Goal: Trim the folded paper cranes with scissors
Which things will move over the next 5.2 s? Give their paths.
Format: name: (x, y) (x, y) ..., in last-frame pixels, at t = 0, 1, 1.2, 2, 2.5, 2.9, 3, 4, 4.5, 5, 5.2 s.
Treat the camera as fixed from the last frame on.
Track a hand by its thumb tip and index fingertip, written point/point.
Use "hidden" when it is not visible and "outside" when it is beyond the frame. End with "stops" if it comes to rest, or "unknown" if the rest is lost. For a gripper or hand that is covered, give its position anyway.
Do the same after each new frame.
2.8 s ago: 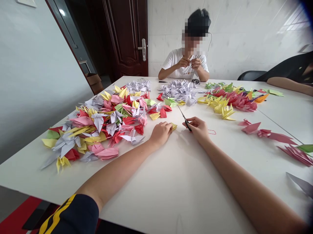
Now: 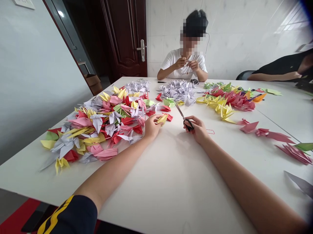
black-handled scissors: (184, 119) (178, 128) (177, 129) (181, 123) (180, 124) (181, 124) (181, 124) (177, 128) stops
left hand: (163, 123)/(163, 116) (158, 114)/(159, 118) (159, 117)/(158, 117) (161, 123)/(160, 118) (161, 124)/(162, 120) (162, 124)/(163, 120) (162, 123)/(163, 119) (161, 122)/(162, 119) stops
right hand: (185, 121)/(185, 120) (180, 131)/(177, 129) (180, 132)/(177, 130) (182, 126)/(182, 126) (181, 127)/(181, 127) (182, 127)/(182, 127) (183, 127)/(183, 128) (177, 131)/(176, 128) stops

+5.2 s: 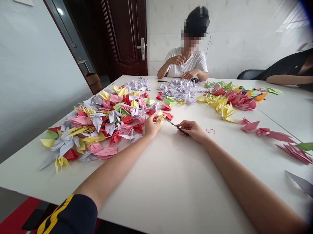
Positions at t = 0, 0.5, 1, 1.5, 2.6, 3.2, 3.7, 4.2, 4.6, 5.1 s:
left hand: (159, 120)/(161, 117) (155, 117)/(155, 115) (157, 117)/(157, 115) (155, 118)/(158, 113) (156, 120)/(161, 114) (157, 120)/(161, 114) (157, 120)/(160, 114) (157, 120)/(160, 114) stops
right hand: (178, 130)/(176, 127) (180, 131)/(181, 132) (179, 131)/(179, 132) (177, 130)/(178, 131) stops

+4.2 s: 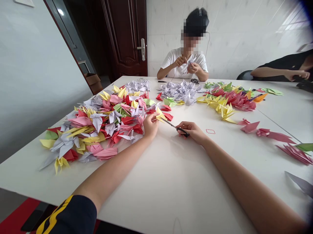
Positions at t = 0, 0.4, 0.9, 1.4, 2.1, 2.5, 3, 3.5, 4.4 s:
black-handled scissors: (177, 128) (177, 127) (177, 127) (176, 127) (177, 127) (177, 127) (177, 126) (179, 125) (180, 122)
yellow paper crane: (160, 115) (158, 114) (157, 113) (158, 115) (158, 118) (160, 118) (162, 121) (166, 118) (164, 121)
left hand: (157, 121)/(159, 114) (157, 118)/(158, 114) (156, 117)/(157, 113) (154, 116)/(157, 114) (155, 121)/(158, 115) (157, 121)/(159, 113) (161, 121)/(161, 122) (163, 124)/(168, 122) (144, 121)/(143, 121)
right hand: (177, 130)/(176, 129) (178, 130)/(177, 130) (177, 130)/(177, 129) (177, 130)/(176, 129) (178, 129)/(177, 128) (178, 129)/(177, 128) (178, 128)/(177, 128) (180, 127)/(180, 127) (181, 125)/(180, 124)

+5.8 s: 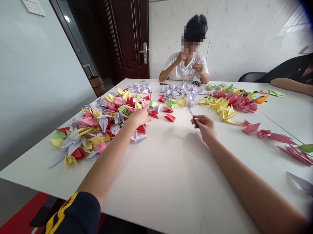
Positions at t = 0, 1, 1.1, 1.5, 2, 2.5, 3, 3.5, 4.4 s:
black-handled scissors: (194, 119) (191, 116) (191, 116) (192, 117) (190, 117) (192, 113) (191, 110) (188, 116) (196, 122)
yellow paper crane: (181, 101) (222, 103) (222, 103) (222, 103) hidden hidden hidden hidden hidden
pink paper crane: (147, 122) (177, 130) (178, 134) (178, 132) (177, 122) (178, 115) (176, 114) (173, 114) (177, 120)
left hand: (151, 120)/(147, 125) (180, 136)/(184, 130) (181, 136)/(185, 126) (179, 136)/(180, 136) (173, 125)/(177, 121) (173, 118)/(177, 116) (173, 117)/(175, 117) (175, 115)/(174, 120) (174, 119)/(177, 119)
right hand: (191, 121)/(193, 119) (191, 119)/(187, 118) (193, 118)/(187, 117) (193, 117)/(189, 118) (186, 118)/(188, 118) (189, 112)/(191, 114) (188, 111)/(190, 112) (185, 116)/(186, 116) (192, 123)/(194, 123)

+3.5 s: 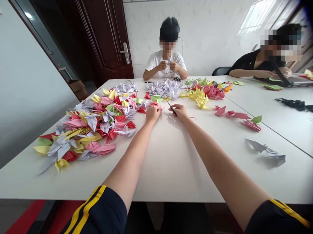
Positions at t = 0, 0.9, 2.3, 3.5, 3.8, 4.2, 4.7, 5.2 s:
black-handled scissors: (172, 109) (178, 112) stops
pink paper crane: (159, 108) (163, 113) (163, 110) stops
right hand: (169, 109)/(170, 108) (175, 114)/(178, 113) (175, 113)/(176, 110) (174, 114)/(175, 111) stops

